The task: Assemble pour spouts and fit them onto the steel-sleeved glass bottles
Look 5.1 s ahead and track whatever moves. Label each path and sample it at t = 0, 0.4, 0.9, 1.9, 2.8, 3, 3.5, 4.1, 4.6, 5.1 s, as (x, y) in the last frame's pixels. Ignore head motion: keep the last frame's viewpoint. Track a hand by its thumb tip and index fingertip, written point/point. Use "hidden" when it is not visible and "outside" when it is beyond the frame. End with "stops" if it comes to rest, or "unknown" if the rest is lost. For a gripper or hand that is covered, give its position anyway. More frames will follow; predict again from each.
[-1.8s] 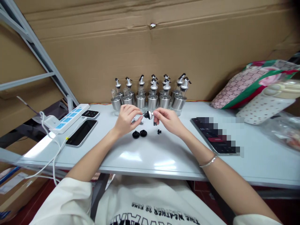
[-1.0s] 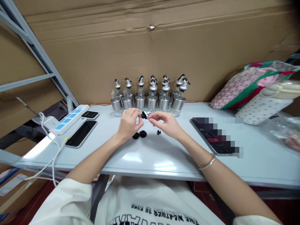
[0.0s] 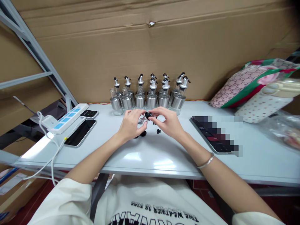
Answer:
silver pour spout shell: (143, 117) (147, 119) (152, 121) (145, 116) (137, 116) stops
black ribbed spout stopper: (148, 116) (150, 118) (156, 120) (147, 115) (153, 109) (152, 112) (149, 133) (145, 127) (141, 126) (141, 126)
left hand: (145, 121)/(146, 114) (145, 120)/(149, 114) (150, 125)/(148, 121) (140, 109)/(133, 120) (141, 118)/(139, 111) (141, 122)/(142, 115) (145, 126)/(145, 118) (145, 126)/(143, 129) (148, 133)/(143, 125) (147, 129)/(147, 121)
right hand: (149, 118)/(148, 115) (150, 118)/(150, 117) (152, 110)/(160, 126) (148, 113)/(150, 122) (155, 112)/(152, 107) (155, 114)/(149, 111) (152, 133)/(148, 133) (148, 132)/(143, 131) (156, 122)/(152, 123) (157, 118)/(152, 118)

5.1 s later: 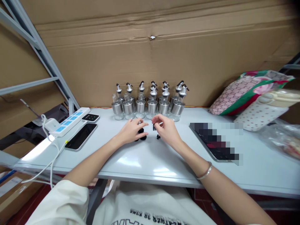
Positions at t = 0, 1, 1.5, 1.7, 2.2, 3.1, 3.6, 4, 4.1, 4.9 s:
steel-sleeved glass bottle: (152, 108) (152, 108) (152, 108) (152, 108) (153, 108) (167, 115) (174, 128) (171, 134) (169, 130) (158, 121)
silver pour spout with black stopper: (153, 92) (153, 92) (153, 92) (153, 92) (153, 91) (168, 92) (164, 92) (168, 90) (161, 88) (158, 103)
left hand: (147, 134)/(147, 127) (148, 137)/(157, 137) (149, 135)/(155, 133) (152, 126)/(152, 123) (155, 94)/(150, 82) (193, 94)/(179, 93) (185, 88)/(168, 99) (189, 85)/(169, 102) (182, 80)/(165, 99) (164, 104)/(157, 105)
right hand: (157, 124)/(152, 123) (156, 140)/(159, 137) (156, 136)/(160, 135) (154, 129)/(159, 131) (165, 105)/(163, 113) (156, 122)/(163, 107) (185, 133)/(158, 131) (185, 140)/(159, 136) (180, 137)/(157, 133) (153, 114)/(157, 113)

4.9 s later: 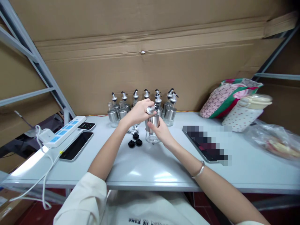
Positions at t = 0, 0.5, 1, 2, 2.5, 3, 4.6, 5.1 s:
steel-sleeved glass bottle: (152, 127) (144, 115) stops
silver pour spout with black stopper: (150, 110) (147, 110) (147, 112) (151, 117) (153, 120) (151, 119) (134, 141) (133, 141)
left hand: (156, 111)/(149, 112) (143, 109)/(148, 111) (144, 112)/(148, 113) (152, 118)/(151, 115) (158, 123)/(151, 125) (154, 125)/(148, 124) (138, 142)/(136, 141) (138, 142)/(136, 140)
right hand: (147, 120)/(151, 119) (165, 110)/(166, 110) (165, 112)/(161, 113) (155, 116)/(156, 116) (157, 116)/(156, 120) (153, 119)/(153, 115) unknown

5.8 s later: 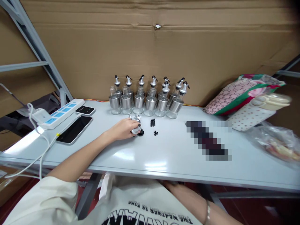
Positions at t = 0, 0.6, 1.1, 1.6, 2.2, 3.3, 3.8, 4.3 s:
silver pour spout with black stopper: (136, 131) (136, 131) (136, 131) (136, 131) (136, 130) (143, 141) (143, 138) (145, 125)
tiny black spout cap: (139, 125) (140, 126) (139, 125) (139, 125) (140, 126) hidden (149, 134) (150, 126)
left hand: (140, 131)/(137, 130) (140, 132)/(138, 130) (139, 131)/(138, 130) (139, 131)/(137, 130) (139, 131)/(138, 130) (150, 151)/(139, 140) (146, 143)/(140, 138) (141, 125)/(144, 125)
right hand: (168, 204)/(159, 193) (162, 118)/(161, 119) (163, 121)/(157, 121) (160, 123)/(156, 124) (159, 123)/(154, 119) (145, 131)/(147, 136) (147, 130)/(154, 138) (149, 125)/(155, 135)

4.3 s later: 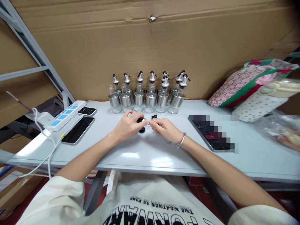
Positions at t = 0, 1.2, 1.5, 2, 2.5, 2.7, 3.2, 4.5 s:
silver pour spout with black stopper: (145, 122) (137, 120) (138, 119) (144, 125) (148, 124) (150, 125) (152, 122) (152, 122)
tiny black spout cap: (150, 122) (157, 128) (157, 128) hidden hidden hidden hidden hidden
left hand: (141, 122)/(145, 122) (136, 119)/(138, 118) (139, 121)/(140, 117) (147, 134)/(145, 122) (146, 130)/(149, 123) (146, 129)/(151, 125) unknown
right hand: (149, 122)/(156, 131) (164, 128)/(156, 128) (160, 125)/(153, 122) (148, 129)/(146, 127) (149, 128)/(150, 127) (148, 130)/(147, 122) (149, 128)/(149, 120) (149, 127)/(149, 120)

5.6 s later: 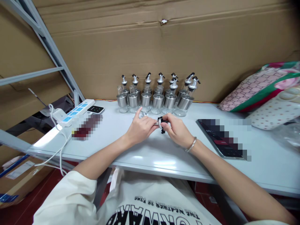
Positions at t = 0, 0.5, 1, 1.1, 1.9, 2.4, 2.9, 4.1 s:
silver pour spout with black stopper: (159, 123) (162, 125) (157, 119) (157, 119) (159, 119) (151, 118) (151, 118) (141, 116)
left hand: (158, 125)/(156, 124) (162, 131)/(155, 125) (153, 119)/(151, 116) (153, 120)/(151, 117) (104, 128)/(97, 131) (142, 126)/(136, 121) (148, 122)/(142, 118) (139, 111)/(130, 121)
right hand: (160, 122)/(162, 124) (164, 116)/(168, 130) (160, 116)/(163, 119) (160, 117)/(162, 118) (160, 117)/(163, 117) (154, 116)/(155, 116) (151, 108)/(154, 120) (143, 118)/(143, 121)

